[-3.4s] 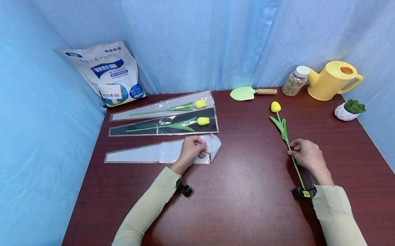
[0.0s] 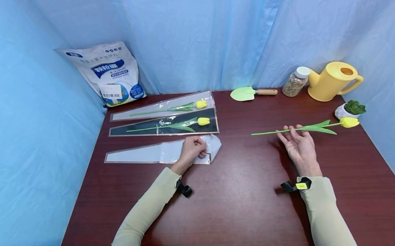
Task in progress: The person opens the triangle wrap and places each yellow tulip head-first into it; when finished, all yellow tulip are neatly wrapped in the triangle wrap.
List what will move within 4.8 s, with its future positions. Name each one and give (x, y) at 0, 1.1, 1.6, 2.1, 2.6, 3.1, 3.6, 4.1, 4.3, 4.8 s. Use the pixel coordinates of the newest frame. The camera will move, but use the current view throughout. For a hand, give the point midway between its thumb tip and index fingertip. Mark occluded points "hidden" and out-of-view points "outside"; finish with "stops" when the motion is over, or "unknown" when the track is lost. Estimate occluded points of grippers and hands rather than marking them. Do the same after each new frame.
yellow tulip: (305, 128) (276, 128) (263, 129) (265, 130) (261, 130) (250, 136) (243, 136) (240, 135) stops
right hand: (295, 128) (268, 127) (255, 129) (254, 130) (249, 131) (242, 133) (242, 132) (244, 132) stops

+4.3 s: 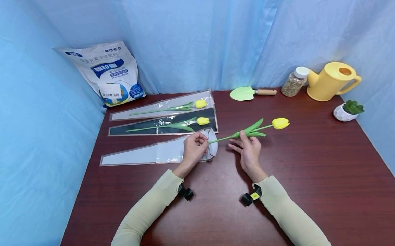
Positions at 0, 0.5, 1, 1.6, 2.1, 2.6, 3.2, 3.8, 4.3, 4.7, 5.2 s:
yellow tulip: (239, 135) (237, 136) (233, 137) (223, 139) (218, 141) (215, 142) (215, 142) (213, 142) (209, 143) (204, 145) (198, 146)
right hand: (243, 132) (246, 131) (244, 131) (243, 132) (240, 133) (237, 135) (238, 136) (234, 136) (236, 138) (232, 138) (228, 139)

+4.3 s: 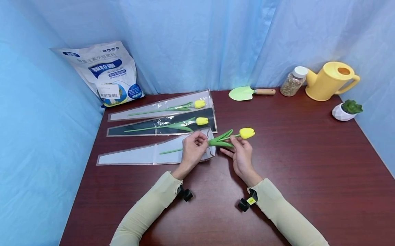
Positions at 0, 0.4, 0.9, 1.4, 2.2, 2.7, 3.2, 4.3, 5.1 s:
yellow tulip: (208, 143) (203, 145) (197, 147) (190, 148) (202, 142) (203, 140) (200, 137) (191, 142) (181, 144)
white triangular flower wrap: (159, 153) (160, 153) (160, 153) (161, 152) (173, 145) stops
left hand: (210, 141) (211, 141) (212, 141) (213, 141) (205, 140) (201, 137) stops
right hand: (235, 138) (231, 138) (227, 139) (220, 140) (233, 133) (236, 130) (248, 123) (237, 128) (231, 131)

